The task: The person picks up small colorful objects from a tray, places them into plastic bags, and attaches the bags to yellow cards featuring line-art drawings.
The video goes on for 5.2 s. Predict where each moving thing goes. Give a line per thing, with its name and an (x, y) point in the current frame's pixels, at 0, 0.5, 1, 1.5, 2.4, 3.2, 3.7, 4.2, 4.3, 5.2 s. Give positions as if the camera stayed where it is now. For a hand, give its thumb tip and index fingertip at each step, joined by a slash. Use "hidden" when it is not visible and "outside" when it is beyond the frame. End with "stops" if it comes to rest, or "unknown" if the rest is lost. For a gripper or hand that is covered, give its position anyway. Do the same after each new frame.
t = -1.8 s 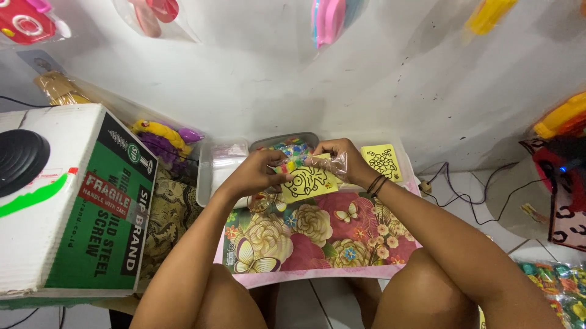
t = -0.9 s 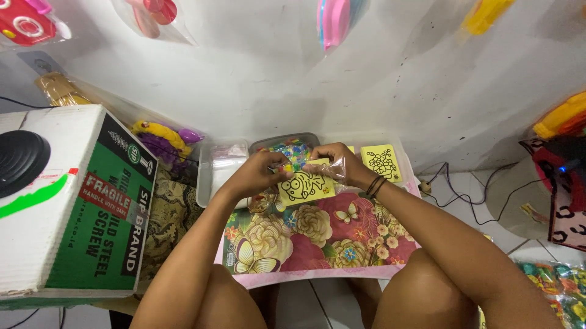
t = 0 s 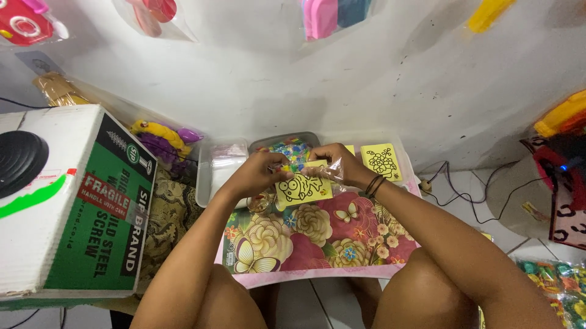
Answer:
clear plastic bag with yellow fish card and colorful pieces: (304, 186) (282, 167) (283, 165) (280, 163) (277, 165) stops
left hand: (289, 177)/(288, 171) (267, 161)/(265, 153) (267, 160)/(266, 153) (263, 159)/(262, 154) (264, 161)/(262, 152) stops
right hand: (305, 171)/(312, 171) (321, 144)/(321, 156) (317, 146)/(321, 160) (321, 138)/(325, 156) (284, 205)/(265, 192) (277, 203)/(264, 196) (277, 206)/(270, 199) (275, 202)/(264, 198) (275, 201)/(264, 198) (274, 206)/(271, 203)

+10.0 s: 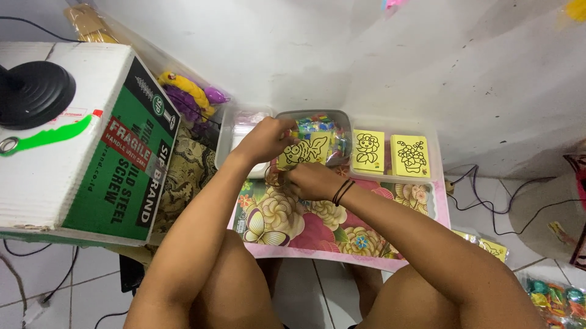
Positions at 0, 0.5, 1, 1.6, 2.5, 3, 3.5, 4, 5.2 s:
right hand: (293, 187)/(297, 186) (292, 185)/(296, 185) (307, 173)/(306, 171) (331, 188)/(331, 182) (330, 186)/(328, 182) (329, 188)/(329, 184) (330, 187)/(330, 186) (334, 192)/(332, 192) (331, 191)/(330, 191)

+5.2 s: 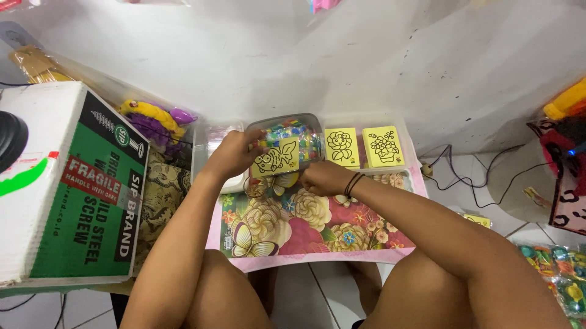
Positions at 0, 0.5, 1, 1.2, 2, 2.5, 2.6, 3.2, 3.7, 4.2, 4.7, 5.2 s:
clear plastic bag with yellow fish card and colorful pieces: (277, 156) (276, 157) (276, 157) (276, 156) (290, 153) (304, 159) (304, 158) (303, 151) stops
left hand: (264, 151)/(265, 141) (264, 150)/(265, 140) (264, 150)/(264, 139) (263, 150)/(264, 140) (273, 149)/(272, 145) (290, 151)/(289, 149) (290, 149)/(290, 149) (292, 167)/(292, 167) (296, 163)/(297, 158) (295, 160)/(296, 152) stops
right hand: (312, 191)/(311, 191) (313, 192)/(312, 191) (315, 178)/(309, 178) (331, 149)/(327, 144) (333, 139)/(333, 130) (323, 156)/(322, 149) (322, 157)/(322, 152) (325, 152)/(325, 145) (323, 155)/(323, 150) (329, 142)/(331, 140) (329, 143)/(328, 145) (323, 150)/(319, 151)

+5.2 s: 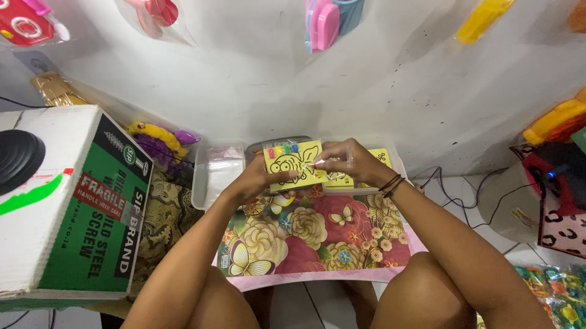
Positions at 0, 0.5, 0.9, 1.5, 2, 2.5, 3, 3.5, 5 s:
right hand: (318, 166)/(314, 166) (317, 175)/(310, 173) (317, 166)/(305, 152) (318, 166)/(305, 158) (317, 173)/(314, 181) (315, 170)/(317, 179) (317, 163)/(308, 154) (309, 169)/(304, 157) (331, 137)/(304, 164)

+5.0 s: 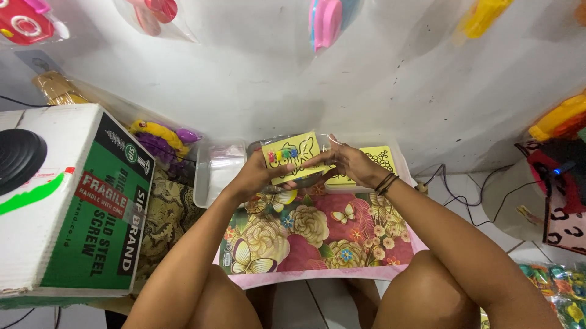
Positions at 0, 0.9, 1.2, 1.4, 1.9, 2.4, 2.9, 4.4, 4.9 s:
left hand: (291, 168)/(291, 161) (292, 173)/(292, 161) (292, 173)/(292, 162) (291, 172)/(292, 162) (290, 173)/(291, 160) (289, 172)/(289, 161) (288, 167)/(288, 162) (288, 165)/(285, 142) (287, 169)/(285, 140)
right hand: (333, 135)/(306, 162) (328, 139)/(308, 160) (326, 138)/(307, 164) (326, 139)/(308, 164) (326, 140)/(305, 164) (327, 140)/(304, 157) (327, 139)/(328, 144) (323, 152)/(313, 141) (319, 153)/(315, 135)

